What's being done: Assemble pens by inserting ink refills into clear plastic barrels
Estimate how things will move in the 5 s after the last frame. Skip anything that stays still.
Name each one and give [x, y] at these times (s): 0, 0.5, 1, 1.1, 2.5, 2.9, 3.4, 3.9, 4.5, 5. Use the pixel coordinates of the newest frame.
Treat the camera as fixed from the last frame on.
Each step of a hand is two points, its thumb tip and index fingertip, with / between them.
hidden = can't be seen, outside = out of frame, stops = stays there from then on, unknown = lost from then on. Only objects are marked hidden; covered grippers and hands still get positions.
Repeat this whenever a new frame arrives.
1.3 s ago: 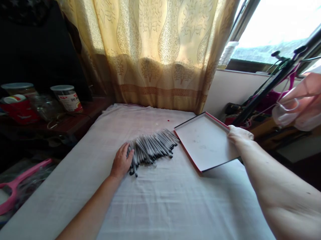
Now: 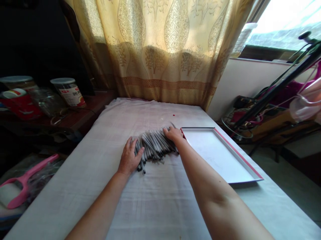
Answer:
pile of clear pens with black tips: [154, 145] [149, 147] [145, 149] [147, 147] [150, 146] stops
left hand: [142, 148]/[137, 139] [144, 166]/[138, 149] [160, 165]/[153, 147] [162, 156]/[154, 143] [141, 179]/[141, 176] [141, 177]/[139, 175] [140, 176]/[140, 175] [141, 178]/[142, 173] [143, 182]/[142, 176] [140, 178]/[141, 177]
right hand: [163, 128]/[169, 130] [143, 140]/[145, 135] [157, 133]/[155, 130] [167, 137]/[163, 134] [166, 173]/[163, 172] [166, 173]/[163, 170] [167, 173]/[163, 170] [166, 173]/[163, 171] [166, 173]/[163, 172] [172, 172]/[168, 170]

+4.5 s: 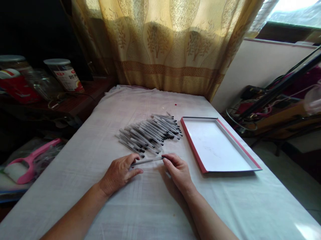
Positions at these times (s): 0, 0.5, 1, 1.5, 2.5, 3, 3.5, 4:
clear plastic pen barrel: [147, 160] [145, 159] [145, 160] [135, 160] [146, 166] [148, 163] [130, 156] [148, 164]
left hand: [140, 166]/[140, 161] [138, 162]/[139, 162] [139, 164]/[139, 163] [131, 163]/[131, 161] [142, 169]/[142, 166] [138, 167]/[134, 171] [130, 159]/[123, 172] [137, 165]/[140, 159]
right hand: [164, 159]/[161, 158] [170, 159]/[166, 156] [170, 158]/[166, 152] [173, 155]/[170, 157] [160, 161]/[162, 173] [164, 158]/[164, 169] [172, 155]/[170, 164] [162, 164]/[159, 162]

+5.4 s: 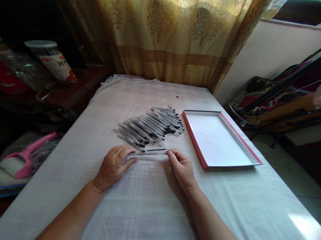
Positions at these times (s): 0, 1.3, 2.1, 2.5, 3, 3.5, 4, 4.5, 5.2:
clear plastic pen barrel: [147, 153] [147, 153] [147, 152] [147, 154] [143, 153] [145, 155] [140, 154] [128, 151] [144, 160]
left hand: [136, 158]/[135, 152] [134, 156]/[133, 150] [133, 156]/[133, 150] [135, 158]/[134, 151] [130, 154]/[128, 164] [131, 156]/[129, 164] [128, 155]/[126, 160] [118, 152]/[115, 155] [135, 160]/[134, 159]
right hand: [168, 152]/[166, 157] [168, 152]/[164, 151] [167, 153]/[164, 152] [167, 153]/[164, 152] [170, 153]/[166, 150] [167, 154]/[163, 153] [175, 151]/[173, 152] [176, 152]/[172, 150] [160, 161]/[161, 172]

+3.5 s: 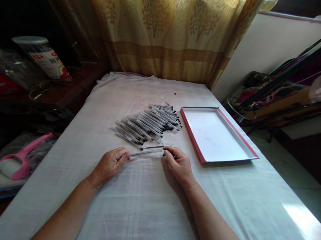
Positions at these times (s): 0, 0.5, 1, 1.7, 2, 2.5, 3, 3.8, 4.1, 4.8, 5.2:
clear plastic pen barrel: [144, 153] [139, 152] [126, 149] [143, 157] [145, 157] [147, 155] [150, 154] hidden hidden hidden hidden
clear plastic pen barrel: hidden hidden hidden hidden hidden hidden [127, 138] [129, 140] [138, 147] [149, 151] [147, 150]
left hand: [129, 153]/[128, 162] [126, 153]/[125, 158] [116, 150]/[113, 153] [133, 157]/[133, 157] [133, 157]/[129, 164] [131, 153]/[131, 151] [128, 145]/[132, 142] [129, 143]/[130, 142] [135, 148]/[135, 146] [141, 156]/[141, 150] [137, 153]/[136, 147]
right hand: [166, 151]/[162, 150] [173, 147]/[171, 148] [174, 148]/[171, 147] [158, 158]/[160, 169] [159, 157]/[160, 164] [164, 152]/[163, 153] [166, 151]/[164, 150] [168, 150]/[165, 151] [166, 150]/[163, 153] [166, 152]/[162, 152] [170, 150]/[167, 150]

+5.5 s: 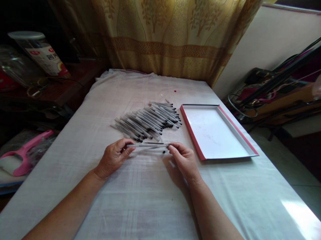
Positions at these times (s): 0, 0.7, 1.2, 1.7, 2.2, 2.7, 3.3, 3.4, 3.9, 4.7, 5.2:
clear plastic pen barrel: [146, 145] [146, 145] [147, 144] [142, 145] [142, 145] [125, 137] [147, 148] [149, 150] [134, 141] [145, 147] hidden
left hand: [135, 148]/[133, 145] [134, 147]/[133, 144] [134, 147]/[134, 141] [129, 143]/[127, 153] [129, 144]/[128, 152] [110, 136]/[109, 143] [132, 145]/[130, 152] [134, 148]/[133, 153] [122, 138]/[116, 149] [129, 147]/[130, 144] [118, 129]/[122, 125]
right hand: [169, 147]/[166, 147] [169, 146]/[167, 146] [169, 146]/[166, 146] [172, 145]/[169, 143] [168, 147]/[164, 144] [176, 142]/[174, 144] [168, 147]/[164, 155] [166, 146]/[163, 158] [170, 148]/[166, 150] [166, 150]/[161, 147] [167, 148]/[163, 148]

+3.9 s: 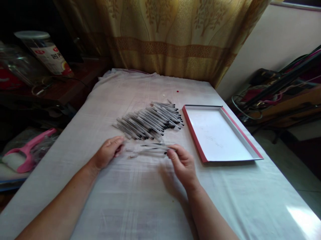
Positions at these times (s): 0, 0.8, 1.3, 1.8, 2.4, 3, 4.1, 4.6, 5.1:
clear plastic pen barrel: [135, 141] [146, 148] hidden hidden hidden hidden hidden hidden hidden
clear plastic pen barrel: hidden hidden hidden [124, 134] [144, 148] [147, 148] stops
left hand: [123, 137]/[117, 149] [130, 147]/[132, 144] [120, 129]/[124, 124] [120, 130]/[121, 128] [130, 146]/[133, 144] [134, 150]/[135, 145] stops
right hand: [172, 149]/[168, 151] [168, 150]/[163, 147] [169, 149]/[164, 149] [169, 147]/[165, 148] [161, 152]/[158, 154] [164, 151]/[159, 149] [165, 150]/[162, 148] stops

